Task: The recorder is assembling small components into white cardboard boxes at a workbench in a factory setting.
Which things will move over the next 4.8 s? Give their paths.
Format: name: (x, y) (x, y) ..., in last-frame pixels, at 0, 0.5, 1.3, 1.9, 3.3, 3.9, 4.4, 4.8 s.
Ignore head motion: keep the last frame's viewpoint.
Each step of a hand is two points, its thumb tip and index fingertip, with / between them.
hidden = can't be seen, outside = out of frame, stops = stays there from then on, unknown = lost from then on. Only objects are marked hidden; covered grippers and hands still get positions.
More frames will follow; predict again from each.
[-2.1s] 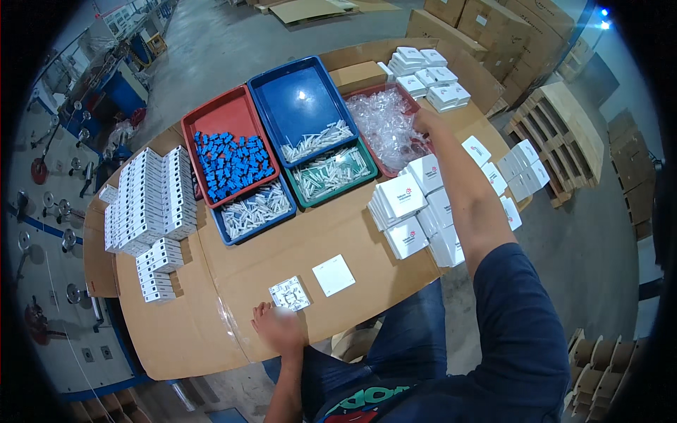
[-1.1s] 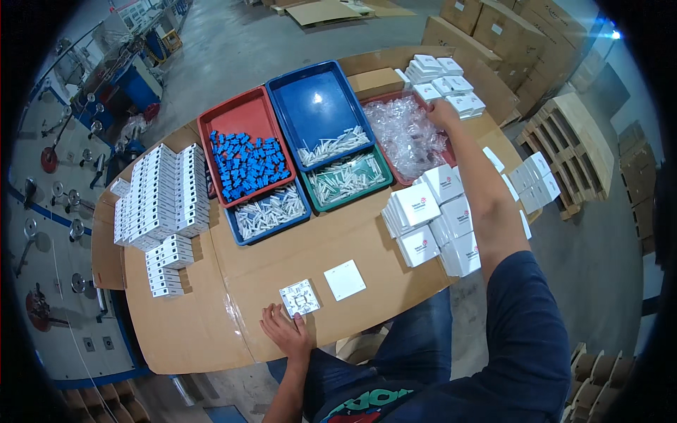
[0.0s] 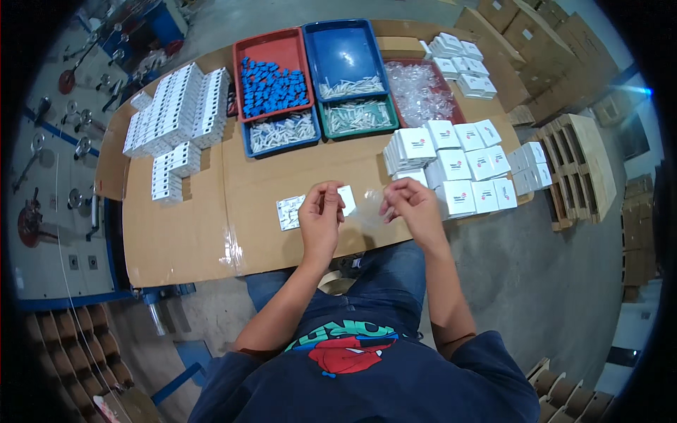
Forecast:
small clear plastic bag: (369, 209) (334, 212) (330, 217) (332, 229) (327, 236) (328, 240) (333, 221) (328, 218)
left hand: (336, 188)/(346, 188) (314, 204)/(321, 204) (334, 235)/(329, 230) (336, 234)/(323, 209) (334, 247)/(330, 221) (336, 249)/(329, 224) (343, 234)/(334, 206) (338, 224)/(332, 205)
right hand: (386, 193)/(383, 190) (346, 229)/(340, 217) (340, 226)/(337, 227) (340, 221)/(338, 217) (341, 241)/(331, 230) (348, 232)/(340, 223) (367, 198)/(363, 192) (371, 120)/(365, 116)

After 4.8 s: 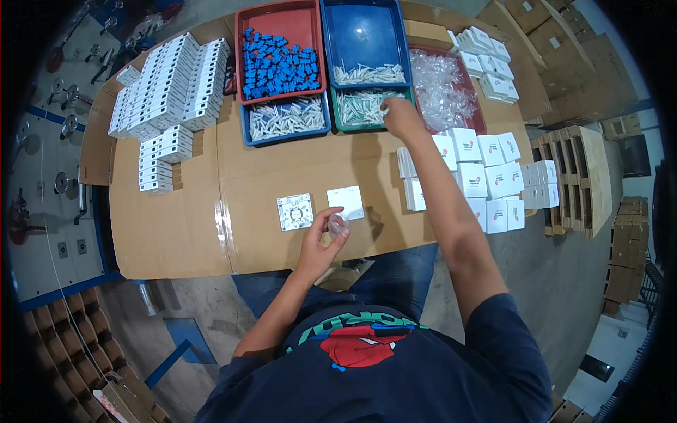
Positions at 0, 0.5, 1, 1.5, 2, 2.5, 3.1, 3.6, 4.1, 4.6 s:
small clear plastic bag: (336, 224) (321, 223) (311, 226) (315, 216) (337, 224) (334, 224) (317, 241) (306, 247) (301, 233) (298, 217)
small thin white plastic part: hidden hidden (378, 106) (367, 145) (342, 218) (334, 223) hidden hidden hidden hidden
white plastic wall plug: hidden hidden hidden hidden hidden hidden hidden hidden (309, 111) (318, 147)
left hand: (347, 232)/(341, 211) (331, 231)/(325, 210) (323, 234)/(314, 211) (332, 224)/(318, 200) (351, 233)/(340, 207) (341, 238)/(333, 207) (329, 247)/(323, 229) (317, 252)/(310, 232) (313, 240)/(304, 217) (312, 225)/(298, 199)
right hand: (389, 115)/(382, 109) (377, 105)/(376, 101) (378, 105)/(384, 98) (364, 143)/(369, 137) (347, 218)/(350, 212) (343, 237)/(339, 229) (322, 153)/(321, 150) (308, 118)/(305, 115) (308, 113)/(309, 110) (320, 146)/(321, 139)

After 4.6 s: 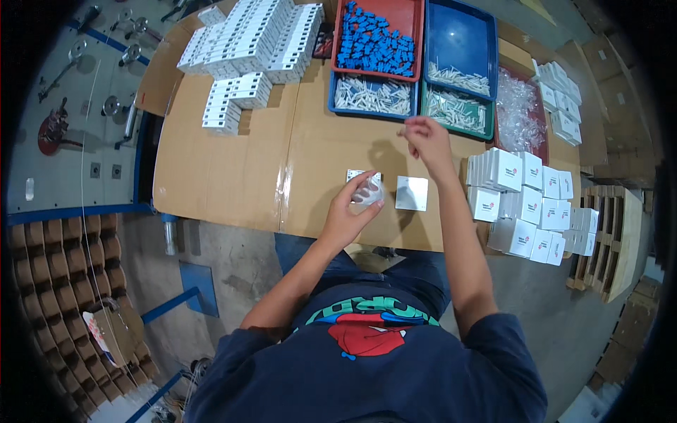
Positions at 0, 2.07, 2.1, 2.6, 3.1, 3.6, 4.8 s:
small clear plastic bag: (368, 192) (371, 207) (373, 206) (392, 197) (396, 202) (379, 210) (361, 215)
white plastic wall plug: hidden (465, 80) (468, 81) (422, 171) (401, 193) hidden hidden
left hand: (380, 204)/(373, 175) (381, 220)/(378, 198) (381, 219)/(378, 196) (403, 209)/(398, 181) (404, 214)/(400, 184) (388, 222)/(383, 195) (372, 224)/(366, 198)
right hand: (405, 131)/(406, 126) (464, 79)/(467, 79) (466, 80)/(469, 80) (431, 175)/(431, 170) (411, 198)/(408, 193) (401, 121)/(401, 117) (388, 107)/(394, 105)

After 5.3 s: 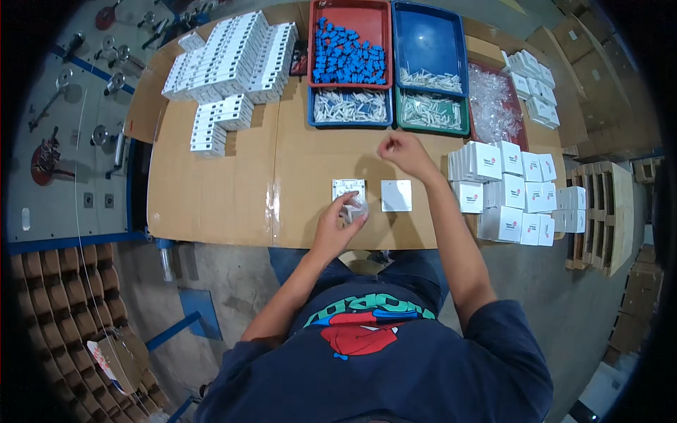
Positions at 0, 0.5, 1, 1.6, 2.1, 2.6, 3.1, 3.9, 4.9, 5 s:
small clear plastic bag: (354, 209) (369, 209) (362, 209) (354, 209) (363, 202) (372, 203) (378, 205) (382, 194) (377, 207) (374, 207)
white plastic wall plug: (385, 147) (376, 200) hidden hidden hidden hidden hidden hidden hidden hidden
small thin white plastic part: hidden hidden hidden (438, 113) (421, 151) (380, 194) hidden hidden hidden hidden
left hand: (365, 219)/(356, 194) (381, 215)/(372, 191) (372, 217)/(365, 195) (363, 218)/(355, 196) (373, 212)/(363, 188) (382, 210)/(373, 186) (376, 203)/(374, 188) (373, 188)/(377, 183) (371, 193)/(371, 192) (370, 193)/(371, 194)
right hand: (384, 149)/(384, 148) (385, 203)/(382, 200) (410, 155)/(409, 153) (439, 117)/(438, 112) (419, 152)/(421, 147) (386, 198)/(387, 190) (386, 195)/(382, 192) (395, 190)/(391, 187) (381, 195)/(382, 192) (381, 196)/(382, 194)

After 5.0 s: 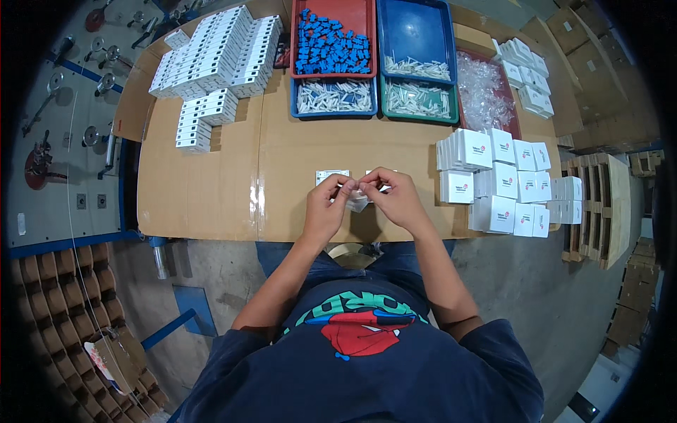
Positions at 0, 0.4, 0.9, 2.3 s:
small clear plastic bag: (357, 198) (342, 180) (339, 186) (340, 190)
left hand: (353, 183)/(353, 185) (324, 158)/(345, 167) (332, 181)/(335, 178) (330, 197)/(331, 189)
right hand: (364, 186)/(365, 184) (358, 172)/(351, 170) (345, 179)/(343, 175) (350, 192)/(353, 189)

